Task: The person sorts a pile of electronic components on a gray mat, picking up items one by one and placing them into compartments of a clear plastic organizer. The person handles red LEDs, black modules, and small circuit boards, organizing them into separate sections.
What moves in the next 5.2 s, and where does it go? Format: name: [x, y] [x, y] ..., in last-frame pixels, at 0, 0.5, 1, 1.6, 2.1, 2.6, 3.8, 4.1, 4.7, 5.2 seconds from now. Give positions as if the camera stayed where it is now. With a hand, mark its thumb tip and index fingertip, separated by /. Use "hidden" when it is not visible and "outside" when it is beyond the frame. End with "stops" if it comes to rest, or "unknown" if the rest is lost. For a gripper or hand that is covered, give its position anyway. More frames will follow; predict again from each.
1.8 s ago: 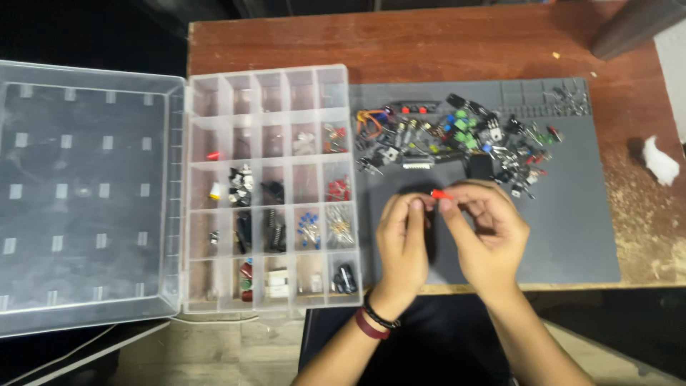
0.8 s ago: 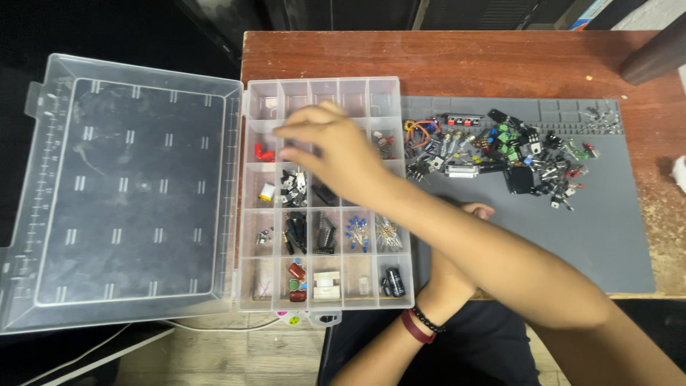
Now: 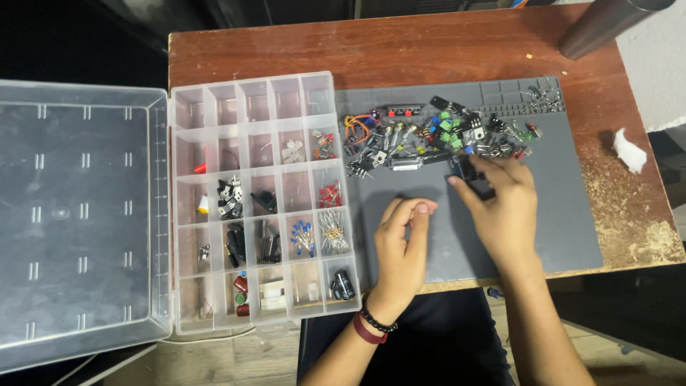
black display module with orange ribbon: [478, 178] [443, 195] [442, 207] [450, 213] [439, 209] [448, 203] [445, 215] [444, 219] [435, 213] [437, 218]
left hand: [423, 209]/[436, 211] [438, 211]/[428, 196] [428, 209]/[432, 214] [434, 211]/[438, 218] [435, 211]/[435, 198] [439, 211]/[440, 209] [431, 208]/[436, 217] [436, 209]/[440, 215] [447, 213]/[434, 201] [431, 208]/[433, 206]
right hand: [452, 185]/[475, 164] [459, 197]/[449, 197] [470, 206]/[450, 202] [481, 193]/[477, 196] [452, 208]/[441, 206] [467, 196]/[459, 189] [430, 223]/[445, 205] [442, 209]/[448, 209] [449, 212]/[450, 207] [437, 223]/[442, 210]

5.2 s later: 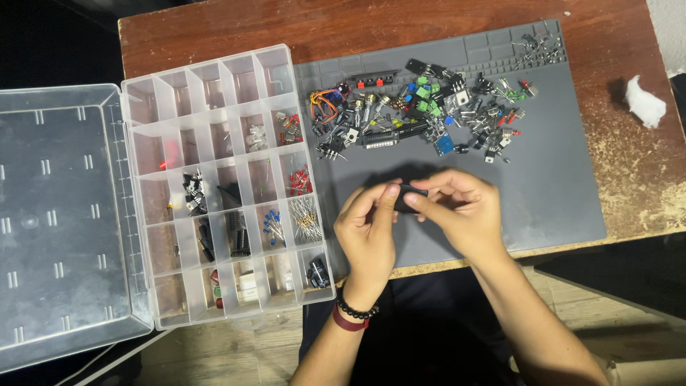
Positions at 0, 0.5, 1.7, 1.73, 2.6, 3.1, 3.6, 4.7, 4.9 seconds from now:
black display module with orange ribbon: [411, 198] [406, 198] [415, 200] [416, 200] [416, 204] [407, 213] [407, 205] [400, 214] [413, 206]
left hand: [396, 191]/[400, 188] [388, 190]/[394, 185] [400, 193]/[401, 186] [400, 193]/[402, 186] [405, 197]/[403, 187] [388, 191]/[389, 181] [385, 190]/[388, 183] [373, 193]/[391, 204] [386, 196]/[404, 207]
right hand: [410, 204]/[416, 190] [426, 192]/[420, 186] [405, 208]/[411, 194] [401, 213]/[410, 195] [396, 217]/[411, 210] [384, 229]/[422, 222] [449, 179]/[426, 228] [394, 232]/[398, 203] [413, 215]/[415, 205]

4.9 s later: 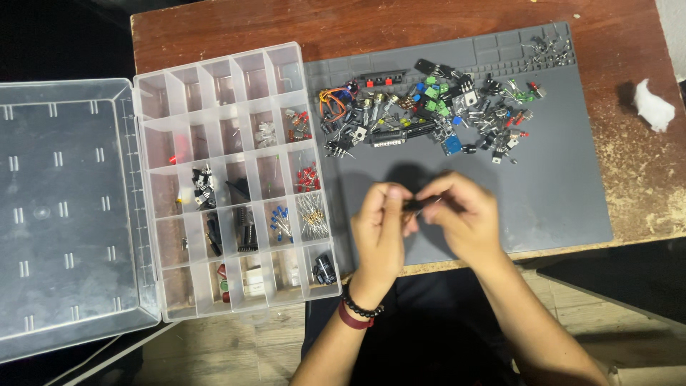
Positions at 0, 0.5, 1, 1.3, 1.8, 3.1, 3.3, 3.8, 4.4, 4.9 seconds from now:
black display module with orange ribbon: [420, 204] [441, 201] [428, 181] [442, 143] [146, 202] [172, 189] stops
small black circuit board: [443, 132] [443, 132] [443, 132] [443, 132] [443, 132] [444, 134] [444, 135] [418, 172] [416, 182] [419, 182]
left hand: [395, 194]/[411, 204] [426, 204]/[431, 182] [425, 199]/[417, 190] [409, 197]/[380, 166] [403, 199]/[391, 197] [401, 197]/[395, 176] [404, 195]/[397, 176] [413, 193]/[402, 171] [402, 191]/[407, 181] [405, 193]/[409, 185]
right hand: [421, 212]/[422, 203] [445, 180]/[429, 192] [454, 183]/[444, 174] [448, 149]/[456, 132] [145, 207]/[148, 200] [446, 154]/[463, 132] [431, 155]/[450, 132] [431, 175]/[424, 185] [424, 186]/[419, 178] [416, 202]/[418, 178]

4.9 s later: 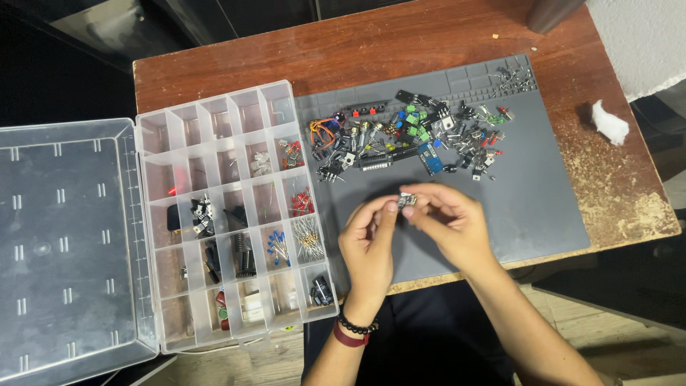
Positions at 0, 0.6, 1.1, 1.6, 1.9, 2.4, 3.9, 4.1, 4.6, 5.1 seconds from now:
left hand: [394, 209]/[396, 202] [394, 210]/[396, 203] [389, 211]/[396, 204] [411, 217]/[407, 207] [400, 213]/[406, 212] [390, 213]/[395, 219] [389, 210]/[400, 209] [391, 210]/[393, 201] [401, 213]/[397, 204] [406, 216]/[400, 199]
right hand: [405, 218]/[405, 195] [402, 219]/[404, 196] [417, 214]/[408, 199] [430, 196]/[422, 202] [409, 215]/[414, 194] [416, 215]/[417, 192] [411, 214]/[412, 200] [429, 202]/[421, 206] [410, 213]/[415, 191] [422, 204]/[417, 194]

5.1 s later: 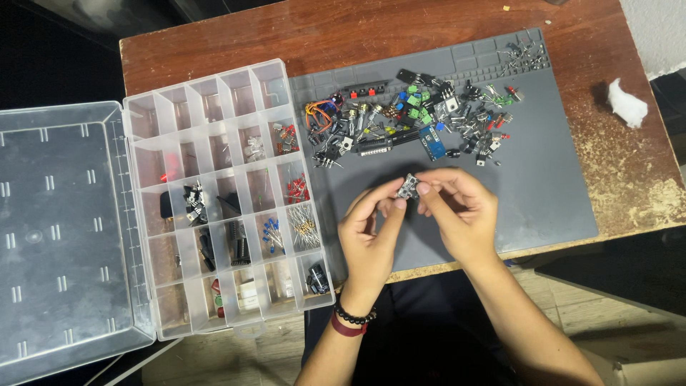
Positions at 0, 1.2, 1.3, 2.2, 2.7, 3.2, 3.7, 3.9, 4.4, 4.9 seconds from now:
left hand: [405, 204]/[399, 187] [413, 204]/[405, 179] [413, 204]/[405, 177] [405, 201]/[399, 190] [390, 199]/[388, 196] [399, 205]/[390, 177] [399, 198]/[404, 196] [394, 198]/[401, 200] [411, 208]/[400, 180] [397, 197]/[395, 188]
right hand: [422, 192]/[417, 181] [422, 195]/[428, 177] [423, 194]/[428, 178] [419, 193]/[423, 181] [400, 205]/[410, 185] [404, 201]/[411, 191] [424, 194]/[417, 203] [420, 194]/[411, 205] [431, 186]/[419, 204] [418, 192]/[406, 191]

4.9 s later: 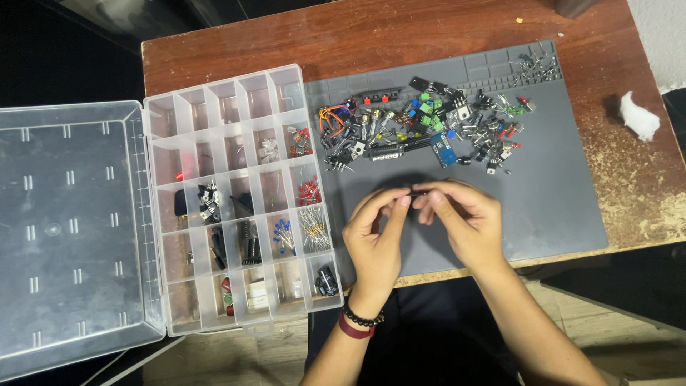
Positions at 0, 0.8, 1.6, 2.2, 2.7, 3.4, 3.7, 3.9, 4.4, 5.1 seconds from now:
small black circuit board: [417, 194] [410, 193] [410, 190] [414, 172] [165, 203] [177, 211] stops
blue circuit board: [443, 149] [443, 149] [443, 149] [443, 149] [443, 149] [443, 149] [445, 151] [447, 153] [433, 168] [412, 190]
left hand: [409, 202]/[407, 192] [409, 204]/[403, 182] [402, 203]/[397, 186] [403, 202]/[400, 186] [388, 210]/[383, 197] [403, 222]/[402, 211] [395, 206]/[394, 190] [398, 203]/[395, 187] [419, 205]/[401, 181] [399, 198]/[404, 187]
right hand: [430, 197]/[417, 196] [415, 205]/[419, 208] [421, 205]/[420, 203] [423, 183]/[430, 179] [153, 211]/[149, 204] [227, 183]/[224, 178] [421, 152]/[428, 140] [433, 165]/[447, 154] [476, 151]/[479, 159] [419, 198]/[419, 189]

